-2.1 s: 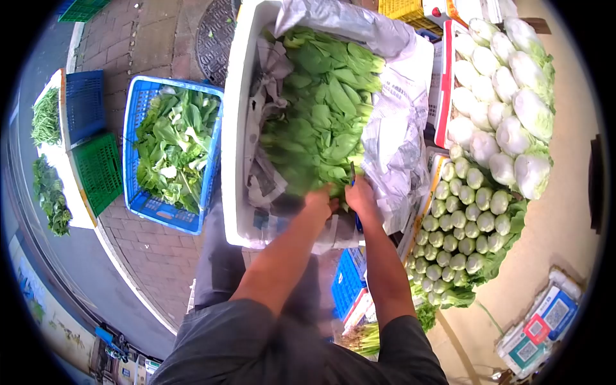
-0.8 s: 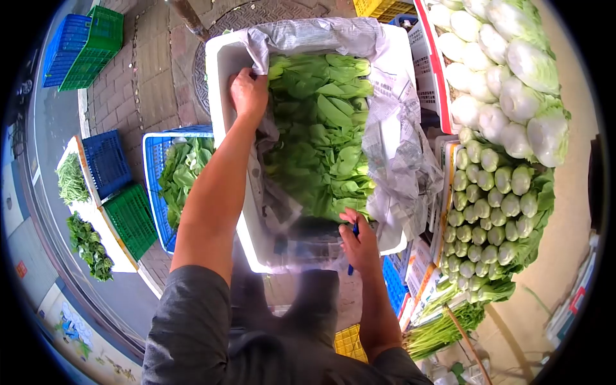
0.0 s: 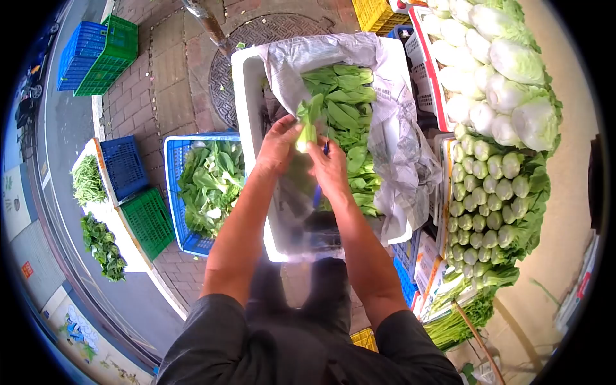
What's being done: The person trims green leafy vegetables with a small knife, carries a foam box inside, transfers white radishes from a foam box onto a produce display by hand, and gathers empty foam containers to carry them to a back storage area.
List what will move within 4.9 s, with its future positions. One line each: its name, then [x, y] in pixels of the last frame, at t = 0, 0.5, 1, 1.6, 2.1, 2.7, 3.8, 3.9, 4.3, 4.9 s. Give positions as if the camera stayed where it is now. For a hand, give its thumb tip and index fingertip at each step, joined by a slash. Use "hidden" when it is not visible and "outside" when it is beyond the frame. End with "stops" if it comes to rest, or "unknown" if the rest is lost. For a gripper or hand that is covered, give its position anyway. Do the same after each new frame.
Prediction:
small knife with blue handle: [322, 167] [244, 235] [158, 311] hidden hidden [499, 347] [389, 304] [387, 302] [378, 290] [384, 309]
bok choy head: [309, 121] [229, 218] [147, 281] [105, 285] [277, 376] [530, 319] hidden hidden hidden hidden
bok choy head: hidden hidden hidden hidden hidden hidden [315, 78] [313, 77] [313, 84] [331, 116]
left hand: [299, 123]/[298, 117] [214, 206]/[232, 210] [143, 263]/[156, 263] [95, 285]/[105, 284] [130, 287]/[140, 279] [393, 352]/[385, 330] [305, 76]/[292, 76] [301, 79]/[289, 80] [311, 68]/[296, 68] [317, 139]/[331, 151]
right hand: [308, 144]/[312, 140] [258, 259]/[263, 229] [153, 315]/[145, 283] [113, 283]/[121, 274] [138, 302]/[149, 295] [524, 326]/[518, 320] [390, 277]/[388, 275] [386, 274]/[385, 272] [378, 263]/[377, 261] [381, 281]/[380, 277]

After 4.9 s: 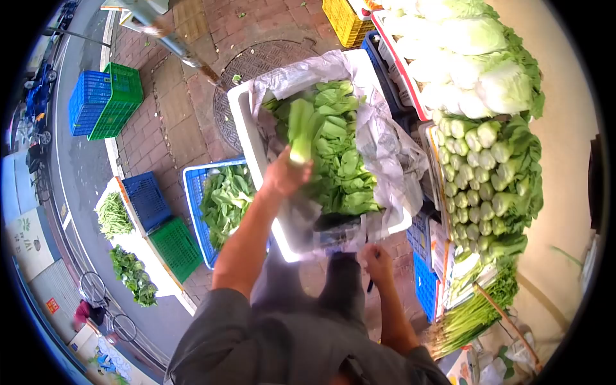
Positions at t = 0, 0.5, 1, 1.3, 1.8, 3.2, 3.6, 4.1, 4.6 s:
small knife with blue handle: [372, 276] [298, 332] [281, 371] outside [506, 323] [533, 284] [535, 281] [524, 290] [514, 313]
bok choy head: [302, 127] [292, 283] [242, 343] [389, 361] [540, 301] [482, 231] stops
left hand: [289, 146]/[303, 152] [259, 304]/[268, 296] [235, 352]/[256, 352] [310, 352]/[327, 338] [384, 315]/[378, 302] [532, 267]/[534, 259] [542, 279]/[546, 271] [537, 275]/[540, 269] [538, 284]/[546, 276]
right hand: [365, 251]/[365, 249] [290, 312]/[290, 302] [273, 357]/[265, 352] [387, 376]/[382, 371] [532, 309]/[526, 303] [533, 284]/[534, 280] [536, 279]/[533, 280] [533, 278]/[530, 277] [525, 300]/[523, 298]

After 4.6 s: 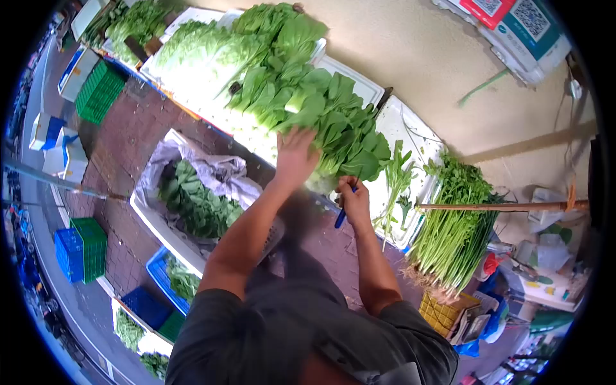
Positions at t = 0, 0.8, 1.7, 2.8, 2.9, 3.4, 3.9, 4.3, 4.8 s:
small knife with blue handle: [345, 207] [189, 309] [149, 332] [225, 350] stops
bok choy head: hidden hidden hidden hidden hidden hidden [146, 181] [145, 182] [132, 189]
left hand: [317, 150]/[313, 131] [192, 298]/[202, 300] [148, 335]/[151, 332] [130, 312]/[134, 307] [131, 304]/[135, 300] [126, 253]/[124, 253] [128, 222]/[124, 222] stops
right hand: [342, 180]/[341, 181] [179, 291]/[179, 286] [144, 324]/[150, 324] [118, 373]/[113, 366] [111, 362]/[103, 352] [144, 232]/[149, 230] [145, 179]/[139, 175] [142, 176]/[142, 175] [131, 189]/[129, 185]

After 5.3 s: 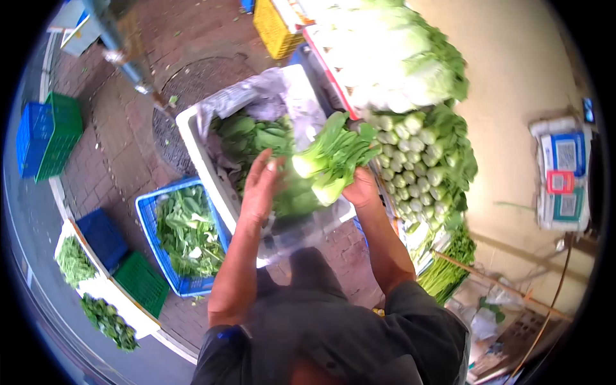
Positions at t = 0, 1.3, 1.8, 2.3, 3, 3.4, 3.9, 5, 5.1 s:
bok choy head: [321, 149] [458, 125] [451, 117] stops
bok choy head: [346, 171] [473, 247] [481, 224] [451, 243] [505, 208] [492, 200] [481, 199] hidden hidden
single bok choy leaf: hidden hidden hidden [442, 221] [269, 265] [196, 288] [183, 309] hidden hidden
left hand: [273, 164]/[271, 153] [493, 163]/[490, 148] [470, 233]/[467, 228] [427, 261]/[419, 251] [288, 273]/[288, 277] [221, 292]/[218, 291] [199, 307]/[206, 311] [199, 276]/[202, 277] [200, 274]/[203, 275]
right hand: [349, 165]/[341, 150] [471, 253]/[468, 247] [481, 233]/[477, 223] [449, 253]/[442, 244] [511, 208]/[501, 207] [489, 207]/[491, 204] [475, 210]/[481, 206] [267, 139]/[265, 133] [266, 139]/[264, 132]

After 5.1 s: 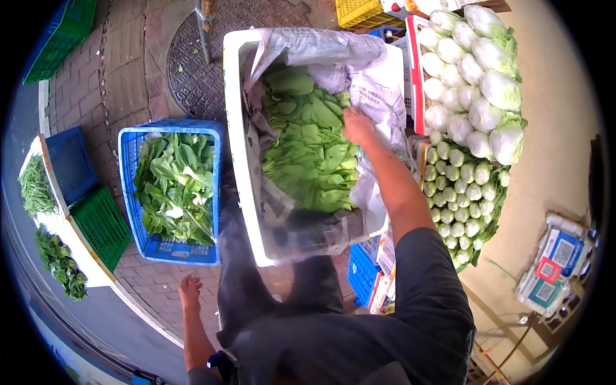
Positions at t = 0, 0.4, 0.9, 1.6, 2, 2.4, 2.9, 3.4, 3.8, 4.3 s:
bok choy head: [329, 120] [322, 120] [328, 134] [327, 176] [306, 187] [292, 208] [322, 326] [385, 349] [408, 354] [409, 335]
bok choy head: hidden hidden hidden hidden [348, 176] [345, 189] [417, 303] [419, 344] [445, 342] [451, 321]
left hand: [192, 275]/[194, 275] [196, 276]/[198, 276] [227, 243]/[227, 239] [327, 195]/[331, 192] [300, 203]/[311, 202] [304, 239]/[310, 226] [346, 358]/[361, 333] [408, 375]/[415, 345] [429, 377]/[438, 344] [426, 362]/[433, 337]
right hand: [348, 125]/[347, 114] [341, 129]/[343, 116] [342, 147]/[353, 138] [363, 204]/[363, 194] [364, 166]/[364, 151] [354, 192]/[353, 177] [427, 312]/[411, 297] [430, 354]/[435, 338] [435, 364]/[441, 345] [444, 344]/[446, 331]

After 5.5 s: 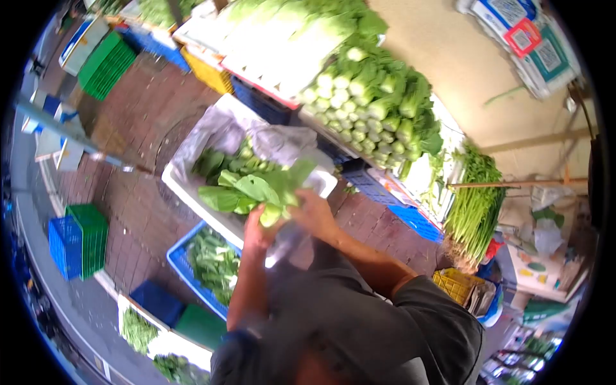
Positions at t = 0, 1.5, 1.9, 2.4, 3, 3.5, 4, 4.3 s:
crumpled newspaper lining: [281, 144] [281, 144] [281, 144] [281, 144] [286, 146] [257, 180] [223, 188] [201, 200]
bok choy head: [245, 195] [423, 74] [421, 76] [412, 73] hidden hidden hidden hidden
bok choy head: [284, 185] [439, 90] [437, 93] [435, 97] hidden hidden hidden hidden
left hand: [260, 204]/[272, 195] [441, 77]/[435, 70] [438, 77]/[431, 70] [315, 168]/[306, 168] [246, 259]/[256, 257] [260, 242]/[265, 239] [201, 242]/[197, 245] [203, 240]/[196, 240]
right hand: [291, 209]/[298, 192] [443, 80]/[442, 78] [440, 81]/[437, 74] [417, 151]/[412, 141] [293, 175]/[296, 172] [265, 212]/[264, 195] [199, 184]/[198, 175] [166, 160]/[168, 150]

